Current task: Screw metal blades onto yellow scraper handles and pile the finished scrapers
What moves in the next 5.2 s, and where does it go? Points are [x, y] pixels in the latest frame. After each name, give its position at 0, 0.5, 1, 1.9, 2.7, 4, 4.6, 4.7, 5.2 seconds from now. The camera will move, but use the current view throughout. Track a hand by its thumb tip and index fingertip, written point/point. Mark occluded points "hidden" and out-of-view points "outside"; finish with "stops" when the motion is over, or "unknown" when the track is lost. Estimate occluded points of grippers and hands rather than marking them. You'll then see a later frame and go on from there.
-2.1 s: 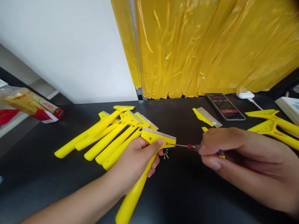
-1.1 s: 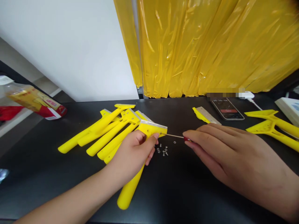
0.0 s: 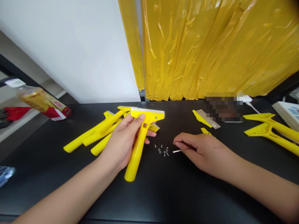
yellow scraper with metal blade: [141, 137] [139, 135] [150, 142] [165, 167] [163, 168] [164, 173] [166, 176] [165, 174] [164, 171]
small red-handled screwdriver: [184, 149] [180, 147] [186, 136] [201, 130] [199, 133] [195, 133] [196, 136] [198, 134] [200, 134]
left hand: [148, 115]/[147, 117] [137, 116]/[146, 114] [151, 120]/[154, 123] [179, 151]/[173, 154] [179, 153]/[175, 150] [180, 156]/[178, 153] [182, 160]/[179, 156] [182, 157]/[177, 154] [181, 157]/[174, 151]
right hand: [180, 146]/[178, 149] [180, 146]/[175, 141] [179, 142]/[183, 146] [186, 140]/[178, 150] [184, 147]/[176, 147] [181, 145]/[177, 151] [180, 147]/[181, 153] [181, 143]/[183, 152] [184, 144]/[186, 152]

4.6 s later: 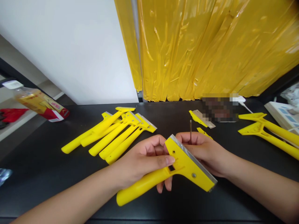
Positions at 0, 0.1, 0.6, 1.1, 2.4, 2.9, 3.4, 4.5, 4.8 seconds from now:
yellow scraper with metal blade: [161, 174] [161, 172] [159, 169] [162, 174] [157, 166] [154, 161] [141, 138] stops
small red-handled screwdriver: [191, 136] [191, 134] [193, 133] [191, 136] [198, 134] [191, 129] [187, 124] [172, 156] [173, 156]
left hand: [177, 158]/[174, 155] [176, 155]/[173, 153] [175, 155]/[169, 150] [176, 158]/[174, 153] [172, 149]/[168, 146] [167, 141]/[166, 143] [147, 119]/[145, 122] [148, 120]/[147, 122] [148, 119]/[148, 121]
right hand: [174, 146]/[176, 152] [176, 142]/[179, 151] [178, 143]/[181, 150] [174, 148]/[170, 152] [178, 145]/[170, 148] [178, 132]/[177, 140] [183, 129]/[178, 122] [172, 159]/[168, 162] [171, 159]/[168, 161]

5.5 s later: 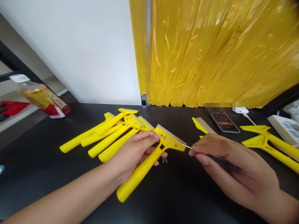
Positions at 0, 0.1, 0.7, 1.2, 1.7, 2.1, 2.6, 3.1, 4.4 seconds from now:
yellow scraper with metal blade: [152, 159] [152, 163] [152, 166] [152, 165] [154, 155] [153, 141] [147, 131] [145, 133] [147, 137]
small red-handled screwdriver: [201, 154] [201, 153] [201, 154] [199, 155] [197, 158] [189, 146] [186, 142] [184, 141] [187, 142]
small silver screw: [164, 138] [164, 138] [165, 140] [165, 140] [165, 138] [158, 130] [157, 126] [157, 126] [162, 126]
left hand: [162, 136]/[162, 140] [163, 138]/[164, 142] [164, 139]/[166, 144] [166, 139]/[168, 145] [166, 139]/[166, 146] [159, 133]/[158, 140] [155, 131]/[155, 135] [155, 131]/[156, 133] [156, 136]/[158, 130]
right hand: [199, 160]/[194, 157] [198, 157]/[194, 155] [196, 157]/[192, 158] [194, 158]/[192, 161] [194, 165]/[199, 177] [191, 150]/[194, 151] [187, 148]/[188, 142] [184, 147]/[183, 143] [186, 141]/[192, 160]

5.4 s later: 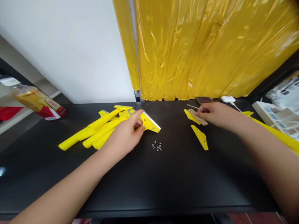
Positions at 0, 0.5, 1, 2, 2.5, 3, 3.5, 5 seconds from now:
yellow scraper with metal blade: [145, 126] [146, 127] [147, 126] [115, 149] stops
small red-handled screwdriver: [200, 110] [258, 126] [258, 130] [219, 120] [202, 115] [198, 113] hidden [177, 138]
yellow scraper handle: [276, 132] [263, 138] [261, 143] [142, 140] [146, 146] [148, 147] [148, 149] [146, 167]
metal scraper blade: [198, 117] [198, 117] [198, 117] [198, 117] [195, 115] [194, 116] hidden [169, 143]
left hand: [144, 126]/[144, 112] [142, 128]/[146, 118] [146, 127]/[148, 118] [149, 121]/[151, 130] [154, 127]/[156, 136] [156, 129]/[158, 139] [157, 130]/[159, 139] [167, 139]/[162, 156]
right hand: [196, 115]/[200, 116] [247, 125]/[255, 127] [242, 132]/[248, 133] unknown

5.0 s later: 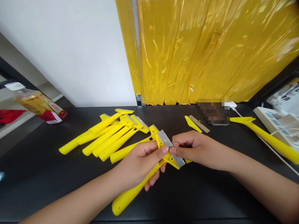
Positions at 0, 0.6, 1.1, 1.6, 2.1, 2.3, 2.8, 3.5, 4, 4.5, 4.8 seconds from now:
small red-handled screwdriver: [180, 144] [201, 141] [189, 145] [186, 157] [202, 135] [202, 132] [181, 135] [180, 137] [179, 136] [177, 138] [177, 132]
yellow scraper handle: [149, 174] [146, 170] [140, 160] [141, 161] [139, 163] [142, 166] [144, 170] [144, 170] [146, 170] [146, 169] [144, 166]
metal scraper blade: [171, 149] [168, 146] [160, 136] [161, 137] [160, 136] [163, 142] [164, 148] [161, 144] [161, 142] [166, 141] [163, 137]
yellow plastic clamp plate: [188, 161] [195, 154] [177, 155] [183, 160] [181, 135] [175, 132] [168, 142] [167, 141] [165, 143] [163, 143] [159, 140]
left hand: [170, 145]/[164, 163] [167, 140]/[160, 157] [158, 129]/[155, 145] [160, 130]/[155, 147] [156, 130]/[154, 151] [160, 133]/[159, 152] [162, 139]/[160, 152] [162, 137]/[159, 152] [163, 142]/[162, 152] [164, 143]/[161, 153] [163, 140]/[158, 150]
right hand: [169, 154]/[184, 158] [196, 153]/[197, 148] [190, 152]/[187, 149] [187, 164]/[190, 164] [185, 148]/[171, 136] [181, 137]/[171, 129] [167, 142]/[171, 145] [166, 143]/[173, 146] [163, 148]/[171, 147] [164, 149]/[170, 151] [170, 134]/[172, 142]

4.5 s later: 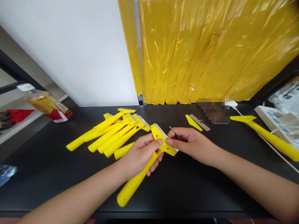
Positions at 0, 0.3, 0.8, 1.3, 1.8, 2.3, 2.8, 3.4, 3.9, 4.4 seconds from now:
small red-handled screwdriver: [177, 135] [177, 129] [179, 138] [182, 135] [183, 133] [178, 145] [174, 148] [184, 133] [184, 129] [184, 132]
yellow scraper handle: [148, 164] [146, 161] [145, 157] [148, 151] [152, 167] [143, 148] [142, 146] [143, 150] [147, 157] [144, 156]
metal scraper blade: [166, 136] [164, 133] [159, 124] [180, 156] [176, 147] [156, 122] [153, 120] [156, 125] [161, 128] [157, 126]
yellow plastic clamp plate: [164, 140] [160, 137] [156, 130] [173, 156] [172, 152] [154, 128] [152, 126] [155, 131] [160, 134] [156, 132]
left hand: [165, 140]/[162, 149] [164, 137]/[159, 146] [160, 134]/[157, 144] [165, 164]/[167, 143] [172, 149]/[174, 161] [154, 128]/[161, 139] [156, 128]/[158, 136] [155, 130]/[158, 138] [160, 134]/[162, 142] [156, 132]/[160, 142]
right hand: [164, 145]/[171, 147] [170, 131]/[173, 140] [169, 136]/[170, 146] [168, 143]/[178, 149] [169, 136]/[173, 146] [169, 147]/[163, 146] [168, 148]/[166, 149] [166, 140]/[170, 140] [171, 136]/[172, 138] [174, 132]/[173, 142]

